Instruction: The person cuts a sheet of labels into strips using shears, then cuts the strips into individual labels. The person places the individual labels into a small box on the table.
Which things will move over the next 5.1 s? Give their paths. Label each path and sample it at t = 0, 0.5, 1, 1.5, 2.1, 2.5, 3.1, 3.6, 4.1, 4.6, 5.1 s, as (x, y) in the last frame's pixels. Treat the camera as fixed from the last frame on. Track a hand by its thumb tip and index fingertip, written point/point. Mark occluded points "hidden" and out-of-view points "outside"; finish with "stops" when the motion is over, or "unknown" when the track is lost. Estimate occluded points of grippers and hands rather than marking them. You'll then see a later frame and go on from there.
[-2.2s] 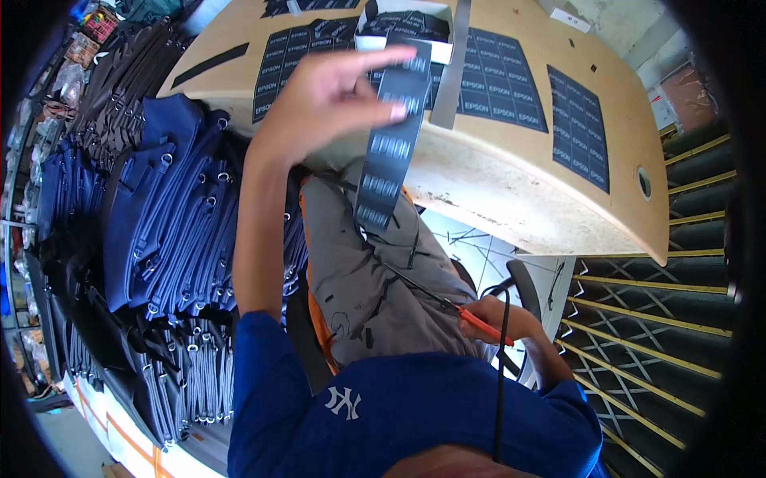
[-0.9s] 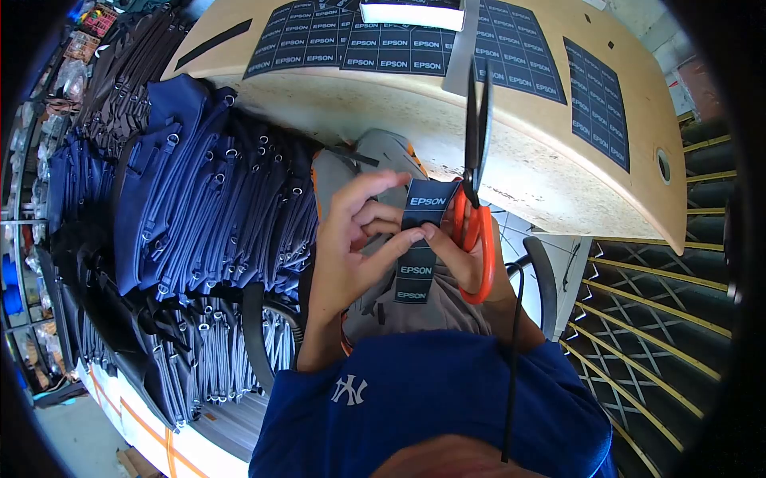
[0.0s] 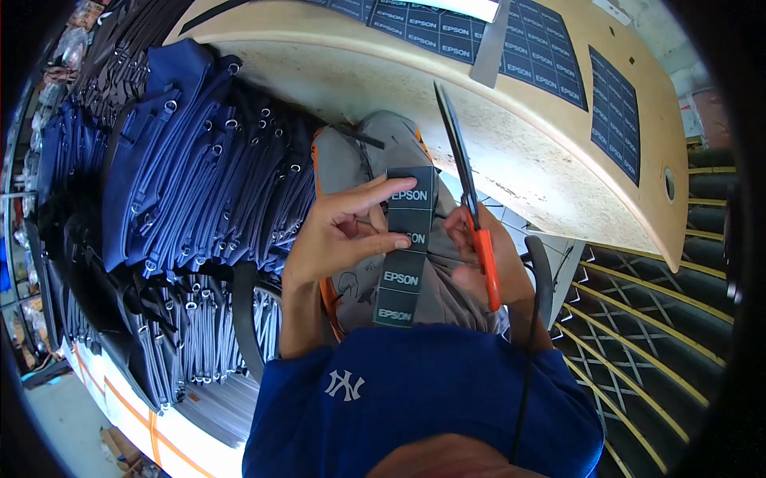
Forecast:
orange-handled shears: (472, 209) (472, 280) (470, 282) (479, 285) (469, 280) (471, 279) (471, 283) (472, 280) (470, 264) (501, 237) (505, 193)
black EPSON label strip: (405, 246) (370, 266) (380, 280) (375, 267) (399, 268) (405, 263) (404, 262) (396, 264) (428, 89) (430, 24) (432, 206)
single black EPSON label: hidden hidden hidden hidden hidden hidden hidden (423, 225) (443, 9) hidden hidden
left hand: (403, 244)/(407, 180) (370, 254)/(396, 197) (380, 278)/(415, 221) (372, 266)/(405, 208) (395, 280)/(433, 224) (397, 276)/(436, 221) (395, 276)/(434, 225) (391, 270)/(429, 219) (432, 54)/(449, 7) (433, 4)/outside (428, 197)/(403, 90)
right hand: (447, 280)/(449, 224) (499, 344)/(476, 299) (499, 343)/(476, 298) (511, 349)/(484, 301) (502, 339)/(476, 301) (500, 332)/(479, 300) (480, 309)/(492, 309) (476, 314)/(494, 306) (480, 297)/(482, 301) (516, 272)/(474, 270) (439, 222)/(454, 205)

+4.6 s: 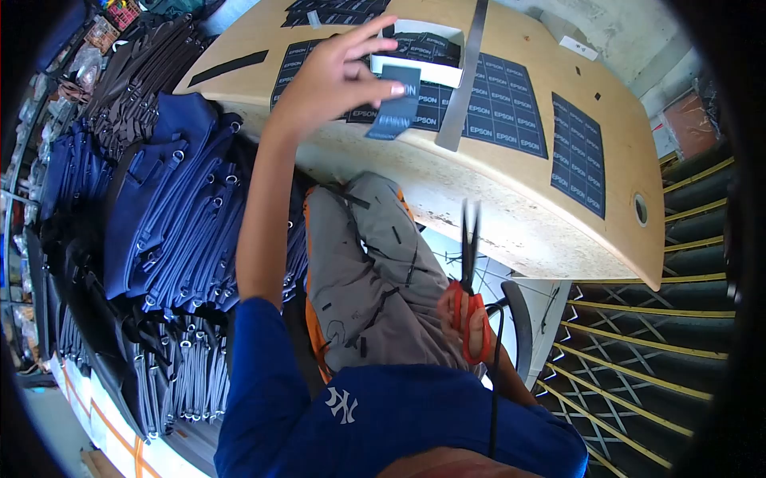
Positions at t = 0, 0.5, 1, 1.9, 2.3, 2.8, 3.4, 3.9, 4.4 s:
orange-handled shears: (467, 282) (463, 243) (446, 241) (451, 312) (431, 313) (429, 314) (436, 317) (439, 307) (455, 283)
black EPSON label strip: (396, 103) (397, 258) (381, 260) (346, 288) (361, 303) (366, 304) (359, 318) (361, 186) (400, 61)
single black EPSON label: hidden hidden hidden hidden hidden hidden (385, 275) (373, 137) hidden
left hand: (398, 85)/(394, 25) (394, 251)/(371, 164) (384, 279)/(379, 232) (348, 301)/(354, 247) (363, 318)/(378, 268) (364, 319)/(383, 273) (365, 319)/(384, 273) (368, 180)/(378, 130) (411, 51)/(408, 22)
right hand: (480, 311)/(445, 314) (406, 271)/(418, 256) (394, 282)/(406, 254) (470, 352)/(452, 325) (455, 353)/(443, 328) (449, 354)/(445, 331) (437, 342)/(455, 334) (438, 329)/(457, 332) (447, 312)/(447, 315)

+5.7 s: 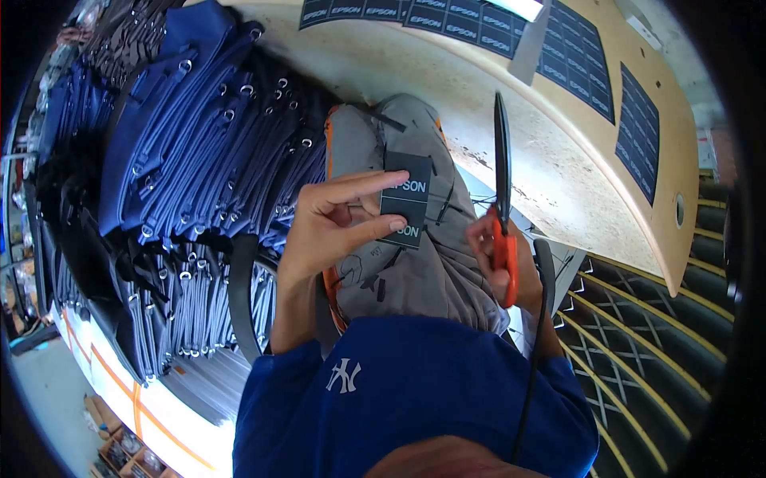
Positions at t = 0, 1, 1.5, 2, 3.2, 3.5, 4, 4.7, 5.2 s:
orange-handled shears: (503, 221) (468, 276) (467, 275) (466, 276) (500, 252) (498, 243) (534, 272) (626, 265) (567, 262)
black EPSON label strip: (405, 201) (415, 243) (418, 246) (406, 257) outside hidden hidden hidden hidden
black EPSON label sheet: (638, 133) (638, 133) (638, 133) (638, 133) (638, 133) (638, 133) (634, 150) (613, 186) (514, 197)
left hand: (398, 227)/(403, 174) (395, 269)/(423, 221) (400, 272)/(429, 226) (404, 267)/(431, 221) outside (620, 79)/(632, 55) (615, 189)/(627, 178) (584, 221)/(602, 224) (505, 235)/(505, 219)
right hand: (491, 281)/(470, 230) (495, 336)/(469, 295) (491, 331)/(470, 295) (479, 310)/(485, 306) (501, 284)/(497, 295) (497, 273)/(489, 280) (516, 297)/(509, 299) (609, 248)/(594, 251) (528, 267)/(527, 264)

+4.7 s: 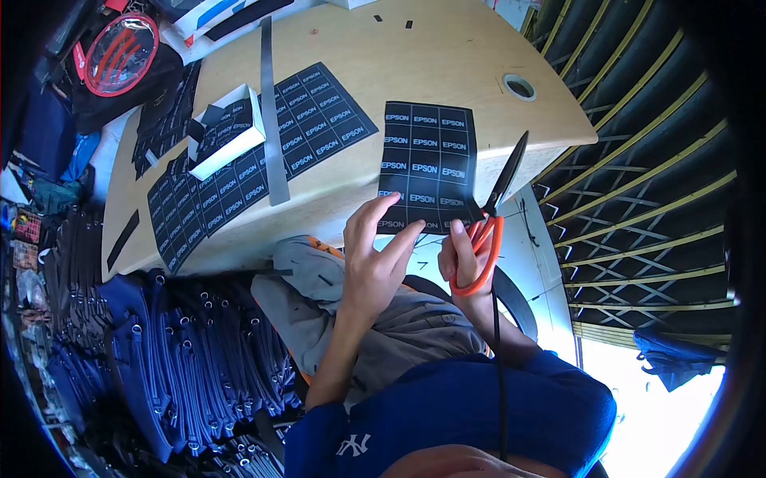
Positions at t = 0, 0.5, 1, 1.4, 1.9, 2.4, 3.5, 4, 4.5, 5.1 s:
orange-handled shears: (488, 212) (454, 257) (358, 304) (369, 319) (380, 344) (359, 339) stops
black EPSON label sheet: (426, 167) (378, 255) (325, 298) (303, 304) (301, 301) (303, 303) (301, 303) (302, 302) (300, 305) (309, 305)
left hand: (408, 237)/(419, 224) (381, 295)/(379, 281) (331, 346)/(331, 339) (321, 343)/(320, 340) (314, 333)/(312, 335) (322, 334)/(318, 344) (321, 333)/(317, 341) (321, 333)/(318, 341) (307, 330)/(315, 340) (315, 328)/(321, 342)
right hand: (455, 224)/(449, 238) (424, 294)/(427, 290) (346, 327)/(344, 314) (378, 350)/(381, 333) (384, 352)/(406, 364) (364, 345)/(386, 361) (361, 342)/(391, 359) (361, 345)/(395, 358) (360, 346)/(389, 359) (359, 339)/(382, 357)

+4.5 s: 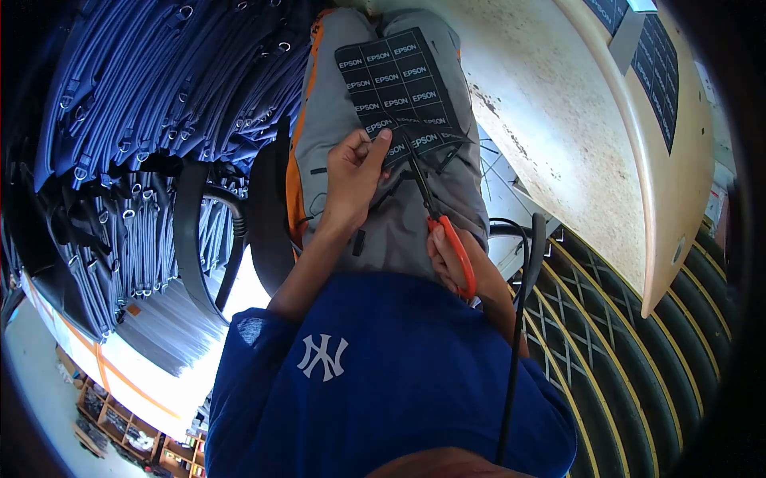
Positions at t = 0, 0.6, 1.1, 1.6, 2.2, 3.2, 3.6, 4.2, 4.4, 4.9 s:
black EPSON label sheet: (399, 94) (412, 106) (410, 104) (409, 111) (423, 115) (434, 124) (436, 121) (432, 124) (433, 124) (426, 126)
left hand: (387, 132)/(382, 152) (402, 142)/(389, 165) (400, 143)/(392, 163) (393, 121)/(398, 136) (407, 128)/(412, 139) (403, 123)/(417, 133) (404, 121)/(414, 141) (407, 125)/(399, 160) (409, 125)/(397, 161) (398, 103)/(410, 123)
right hand: (437, 224)/(435, 258) (446, 217)/(429, 249) (435, 216)/(440, 254) (441, 226)/(430, 251) (439, 218)/(440, 257) (450, 235)/(431, 247) (451, 239)/(430, 246) (452, 231)/(432, 246) (442, 217)/(437, 252) (439, 225)/(440, 257)

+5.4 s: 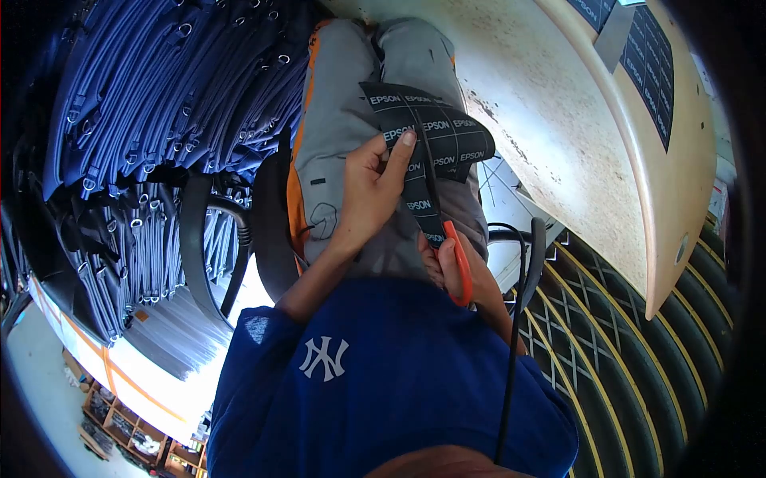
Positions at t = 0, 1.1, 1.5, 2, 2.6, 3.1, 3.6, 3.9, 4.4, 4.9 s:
orange-handled shears: (438, 215) (437, 220) (436, 218) (431, 213) (430, 209) (430, 207) (432, 203) (425, 201) (440, 193) (462, 187)
black EPSON label sheet: (431, 141) (434, 130) (438, 129) (434, 125) (440, 133) (431, 127) (444, 133) (437, 134) (403, 108) (403, 108)
black EPSON label strip: hidden hidden hidden hidden hidden hidden hidden hidden (364, 149) (346, 174)
left hand: (408, 138)/(419, 149) (399, 126)/(413, 138) (401, 130)/(415, 140) (396, 112)/(408, 132) (406, 123)/(407, 156) (394, 105)/(396, 137) (412, 122)/(405, 155) (402, 121)/(390, 158) (346, 113)/(364, 130) (331, 144)/(339, 158)
right hand: (442, 237)/(421, 247) (438, 249)/(431, 235) (426, 236)/(435, 258) (424, 242)/(434, 265) (431, 243)/(415, 250) (421, 235)/(423, 261) (427, 241)/(417, 249) (418, 221)/(412, 257) (448, 206)/(422, 243) (430, 223)/(425, 205)

